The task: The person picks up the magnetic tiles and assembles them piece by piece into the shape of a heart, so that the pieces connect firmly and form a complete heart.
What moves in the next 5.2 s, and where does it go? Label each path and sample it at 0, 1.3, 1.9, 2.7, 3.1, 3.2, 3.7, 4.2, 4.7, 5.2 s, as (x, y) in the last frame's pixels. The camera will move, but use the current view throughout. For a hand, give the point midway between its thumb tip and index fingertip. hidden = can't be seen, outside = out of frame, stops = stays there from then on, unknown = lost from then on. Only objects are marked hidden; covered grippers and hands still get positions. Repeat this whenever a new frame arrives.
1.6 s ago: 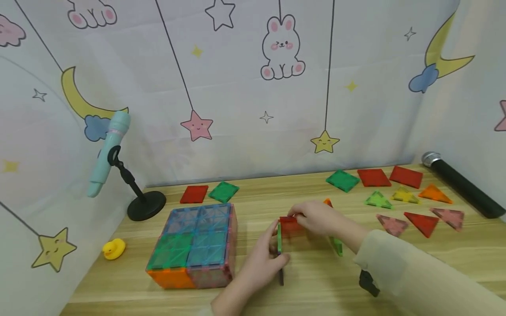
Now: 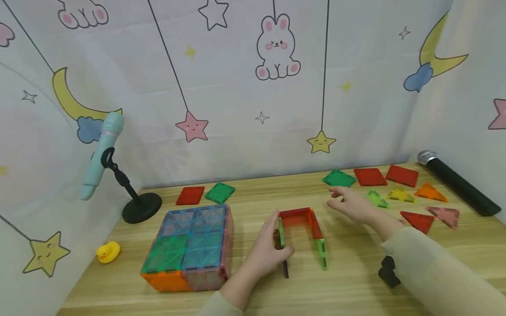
green square magnetic tile: (339, 179) (318, 195) (299, 227) (299, 223) stops
red square magnetic tile: (370, 177) (370, 177) (370, 177) (370, 177) (361, 177) (350, 179) (311, 197) (322, 196) (324, 200) (318, 204)
light green triangle magnetic tile: (376, 199) (376, 199) (376, 199) (355, 202) stops
right hand: (321, 195) (314, 204) (299, 230) (344, 200) (343, 189) (337, 190) (310, 202) (321, 201) (322, 197) (315, 203)

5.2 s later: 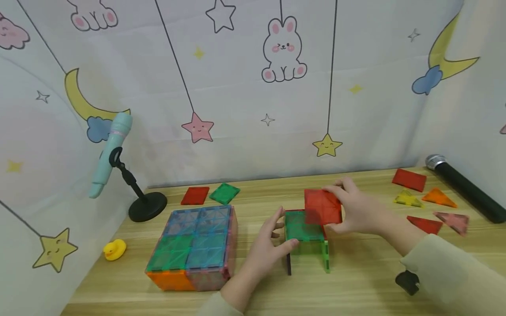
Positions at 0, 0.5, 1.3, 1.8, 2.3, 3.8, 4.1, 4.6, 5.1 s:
purple, green and red triangle tile panel: (287, 246) (289, 249) (283, 235) hidden hidden hidden hidden hidden (303, 228)
orange, red and green triangle tile panel: (326, 244) (324, 241) (321, 237) (312, 248) (314, 253) (321, 260) (321, 260) (324, 264) hidden
red square magnetic tile: (296, 211) (296, 211) (306, 208) (320, 221) (327, 228) (336, 239) (335, 237) (336, 236) (335, 229)
green square magnetic tile: (302, 227) (302, 227) (302, 222) (301, 226) (305, 231) (310, 237) (311, 239) (314, 243) (317, 252)
red square magnetic tile: (323, 207) (312, 248) (301, 254) (282, 248) (283, 243) (285, 246) (286, 247) (285, 249) (286, 252)
left hand: (285, 220) (292, 231) (282, 231) (273, 227) (284, 235) (289, 241) (289, 240) (281, 229) (285, 232)
right hand: (319, 206) (306, 245) (308, 243) (313, 229) (303, 227) (316, 220) stops

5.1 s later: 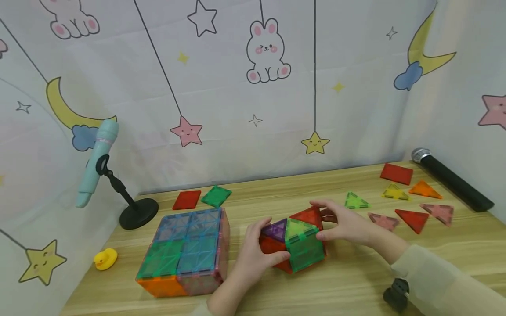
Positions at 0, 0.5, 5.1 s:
purple, green and red triangle tile panel: (293, 226) (291, 229) (219, 226)
green square magnetic tile: (306, 250) (302, 252) (237, 231)
red square magnetic tile: (274, 251) (272, 254) (221, 261)
light green triangle magnetic tile: (355, 202) (355, 202) (291, 239)
yellow triangle magnetic tile: (395, 192) (395, 192) (361, 200)
pink triangle magnetic tile: (384, 221) (384, 221) (307, 235)
red triangle magnetic tile: (413, 219) (413, 219) (311, 221)
left hand: (275, 231) (273, 234) (296, 235)
right hand: (307, 215) (304, 216) (360, 205)

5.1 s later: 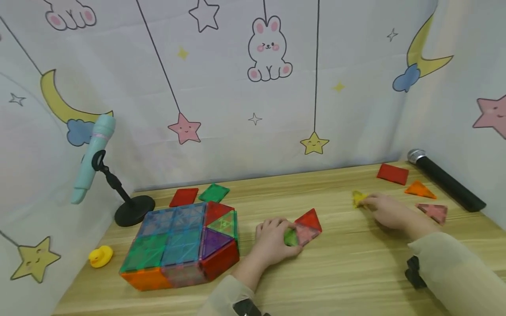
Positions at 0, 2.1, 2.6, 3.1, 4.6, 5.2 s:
light green triangle magnetic tile: (291, 238) (281, 251) (282, 251) (281, 252) (302, 258) (302, 259)
yellow triangle magnetic tile: (360, 199) (354, 223) (354, 223) (354, 223) (342, 243) (335, 254)
orange triangle magnetic tile: (419, 190) (419, 190) hidden hidden (324, 215) (322, 219)
pink triangle magnetic tile: (305, 233) (281, 235) (282, 234) (281, 234) (299, 238) (299, 237)
red triangle magnetic tile: (310, 220) (281, 216) (281, 216) (282, 217) (293, 220) (295, 221)
pink triangle magnetic tile: (434, 212) (434, 212) (434, 212) (434, 212) (331, 231) (328, 234)
left hand: (295, 234) (277, 213) (277, 212) (278, 212) (292, 215) (294, 217)

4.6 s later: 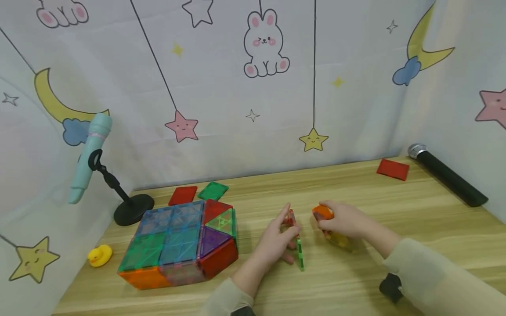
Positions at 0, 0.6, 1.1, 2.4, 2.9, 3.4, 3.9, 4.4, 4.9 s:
red square magnetic tile: (393, 169) (393, 169) (393, 169) (393, 169) (391, 168) (362, 178) (332, 189) (306, 209) (307, 215)
yellow triangle magnetic tile: (341, 241) (333, 251) stops

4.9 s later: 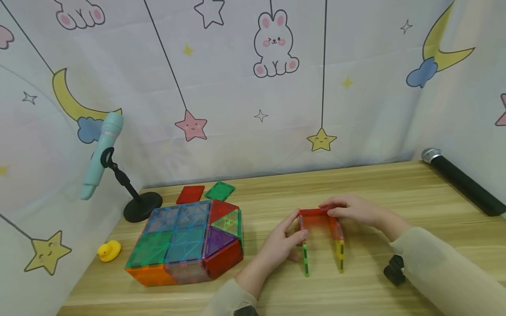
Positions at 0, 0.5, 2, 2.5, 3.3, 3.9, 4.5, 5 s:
square box of magnetic tiles: (170, 242) (170, 242) (170, 242) (170, 242) (170, 242) (170, 242) (155, 240) (194, 238)
purple, green and red triangle tile panel: (223, 223) (223, 223) (223, 223) (223, 223) (223, 223) (223, 223) (199, 229) (240, 225)
green square magnetic tile: (240, 228) (240, 228) (240, 228) (240, 228) (240, 228) (240, 228) (218, 238) (258, 231)
red square magnetic tile: (224, 258) (224, 258) (224, 258) (224, 258) (224, 258) (224, 258) (196, 263) (239, 259)
red square magnetic tile: (315, 218) (319, 218) (320, 216) (320, 216) (320, 216) (320, 216) (317, 213) (323, 211)
green square magnetic tile: (220, 191) (220, 191) (224, 192) (262, 203) (298, 206) (320, 226) (320, 226) (329, 224)
yellow triangle magnetic tile: (341, 255) (341, 256) (340, 256) (340, 256) (340, 256) (340, 256) (343, 258) (352, 255)
orange triangle magnetic tile: (333, 222) (335, 223) (335, 221) (335, 221) (335, 221) (335, 221) (337, 220) (345, 219)
pink triangle magnetic tile: (338, 233) (339, 235) (338, 233) (338, 233) (338, 233) (338, 233) (340, 233) (349, 231)
left hand: (298, 218) (274, 212) (242, 192) (265, 207) (293, 207) (285, 208) (140, 217) (175, 217)
right hand: (317, 209) (321, 210) (324, 211) (325, 211) (325, 206) (322, 218) (320, 222) (328, 220)

